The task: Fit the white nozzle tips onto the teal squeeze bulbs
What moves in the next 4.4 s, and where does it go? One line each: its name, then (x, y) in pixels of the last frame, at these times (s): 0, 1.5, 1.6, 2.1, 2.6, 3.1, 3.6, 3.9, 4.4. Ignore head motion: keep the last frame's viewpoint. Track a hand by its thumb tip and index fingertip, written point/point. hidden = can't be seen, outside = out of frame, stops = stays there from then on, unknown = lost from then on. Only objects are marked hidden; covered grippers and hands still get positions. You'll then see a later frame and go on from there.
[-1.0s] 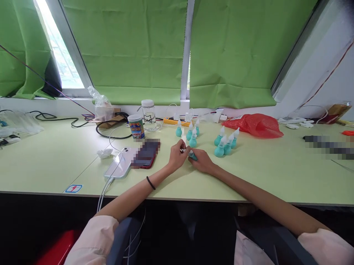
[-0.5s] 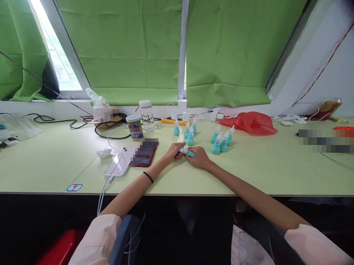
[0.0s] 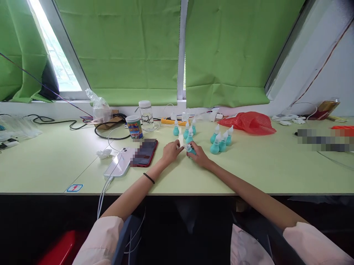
left hand: (183, 148)/(179, 148) (184, 148)/(184, 151) (184, 148)/(184, 151) (182, 146)/(183, 147) (181, 144)/(181, 145) (183, 150)/(183, 150) (192, 153)/(186, 153) (187, 145)/(182, 156) (186, 142)/(179, 152)
right hand: (189, 153)/(187, 149) (189, 153)/(188, 150) (189, 153)/(188, 150) (188, 152)/(187, 149) (189, 151)/(189, 147) (189, 152)/(188, 149) (188, 156)/(187, 156) stops

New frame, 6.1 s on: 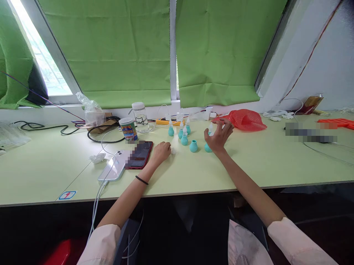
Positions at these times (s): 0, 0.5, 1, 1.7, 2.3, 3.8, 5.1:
teal squeeze bulb: (208, 147) (208, 147) (208, 147) hidden hidden (188, 153) (189, 155)
white nozzle tip: hidden hidden hidden (209, 134) (186, 154) (179, 151) (181, 152)
left hand: (168, 148)/(170, 147) (170, 144)/(169, 145) (171, 144)/(170, 145) (174, 142)/(173, 144) (188, 151)/(182, 157) (178, 138)/(173, 149) (170, 148)/(171, 148)
right hand: (208, 130)/(212, 124) (214, 133)/(213, 128) (211, 133)/(215, 125) (206, 133)/(206, 131) (185, 155)/(185, 152) (183, 154)/(184, 145) (182, 155)/(184, 146)

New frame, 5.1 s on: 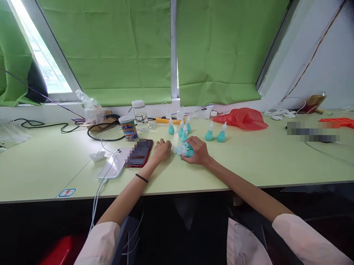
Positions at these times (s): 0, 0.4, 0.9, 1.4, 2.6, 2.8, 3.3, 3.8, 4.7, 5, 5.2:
teal squeeze bulb: (189, 146) (187, 146) (189, 144) (191, 143) stops
white nozzle tip: (182, 145) hidden hidden hidden (196, 135) (195, 137) (191, 140) stops
left hand: (170, 147)/(171, 146) (182, 147)/(181, 143) (184, 149)/(185, 148) (184, 149)/(182, 144) (181, 145)/(183, 143) (180, 144)/(182, 145) (179, 145)/(180, 146) stops
right hand: (182, 153)/(184, 144) (182, 153)/(185, 145) (185, 150)/(187, 142) (184, 149)/(189, 141) (186, 145)/(191, 141) stops

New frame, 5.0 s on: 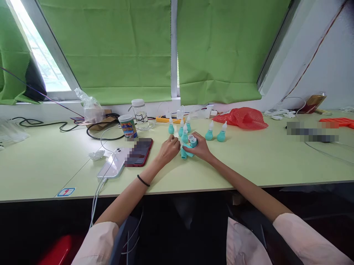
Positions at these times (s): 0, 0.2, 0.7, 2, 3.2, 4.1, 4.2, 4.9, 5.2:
teal squeeze bulb: (189, 153) (189, 153) (190, 149) (188, 156) (191, 162) (193, 163) (197, 168) (195, 157) (193, 156)
teal squeeze bulb: (193, 143) (193, 142) (196, 141) (190, 145) (191, 152) (193, 153) (196, 156) (196, 147) (195, 146)
white nozzle tip: (182, 146) (182, 145) (184, 140) (181, 150) (182, 156) (183, 156) (176, 151) stops
white nozzle tip: (191, 138) (192, 136) (196, 135) (189, 137) (191, 145) (193, 145) (197, 150) (198, 141) (197, 140)
left hand: (179, 144)/(179, 146) (179, 144)/(179, 145) (175, 139)/(175, 140) (179, 144)/(176, 150) (183, 143)/(183, 157) (186, 145)/(184, 156) (180, 140)/(178, 151) (174, 140)/(172, 137) (173, 143)/(174, 139)
right hand: (185, 146)/(190, 142) (185, 145)/(191, 142) (188, 142)/(195, 140) (183, 152)/(185, 145) (189, 165)/(188, 155) (195, 166)/(190, 157) (199, 171)/(192, 160) (193, 157)/(192, 147) (192, 157)/(191, 147)

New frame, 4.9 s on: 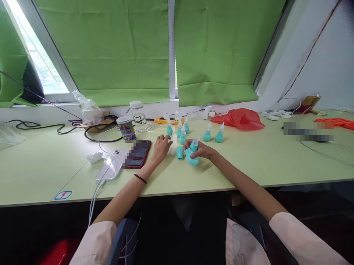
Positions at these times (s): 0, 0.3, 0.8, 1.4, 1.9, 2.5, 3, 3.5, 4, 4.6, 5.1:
teal squeeze bulb: (180, 152) (180, 152) (180, 152) (181, 152) (179, 149) (179, 145) stops
teal squeeze bulb: (192, 158) (191, 157) (188, 153) (188, 149) (187, 149) (188, 147) (191, 143) stops
teal squeeze bulb: (194, 148) (193, 148) (193, 144) (192, 143) (193, 143) (194, 142) (187, 152) (183, 154) (186, 154) (181, 154) (179, 154)
white nozzle tip: (196, 142) (195, 141) (195, 139) (188, 143) (189, 143) (190, 141) (183, 153) (180, 151) (177, 149) (160, 136) (174, 143)
left hand: (172, 141)/(170, 139) (171, 144)/(172, 141) (172, 142)/(175, 136) (184, 159)/(185, 149) (183, 150)/(181, 146) (179, 148)/(178, 143) (184, 153)/(181, 149) (184, 152)/(180, 160) (177, 144)/(173, 154) (164, 134)/(163, 136) (177, 144)/(177, 139)
right hand: (191, 159)/(190, 148) (189, 158)/(189, 148) (186, 151)/(189, 144) (185, 145)/(190, 143) (186, 145)/(191, 144) (189, 143)/(193, 142) (184, 154)/(184, 152) (184, 157)/(182, 159) (181, 153)/(183, 156) (184, 158)/(181, 151) (177, 159)/(177, 152)

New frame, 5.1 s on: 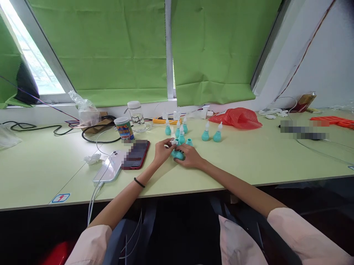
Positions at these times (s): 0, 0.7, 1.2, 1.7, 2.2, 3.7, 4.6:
teal squeeze bulb: (178, 155) (173, 163) stops
white nozzle tip: (172, 144) (178, 145) (179, 145) (180, 145) (180, 146) (181, 142) (178, 145)
left hand: (175, 145)/(175, 139) (179, 148)/(181, 144) (180, 147)/(181, 148) (179, 146)/(179, 144) (179, 147)/(179, 147) (176, 146)/(178, 143) (176, 148)/(176, 150)
right hand: (176, 159)/(175, 152) (181, 145)/(179, 146) (181, 144)/(180, 146) (180, 145)/(181, 145) (179, 148)/(181, 146) (181, 145)/(181, 144) (179, 148)/(179, 145)

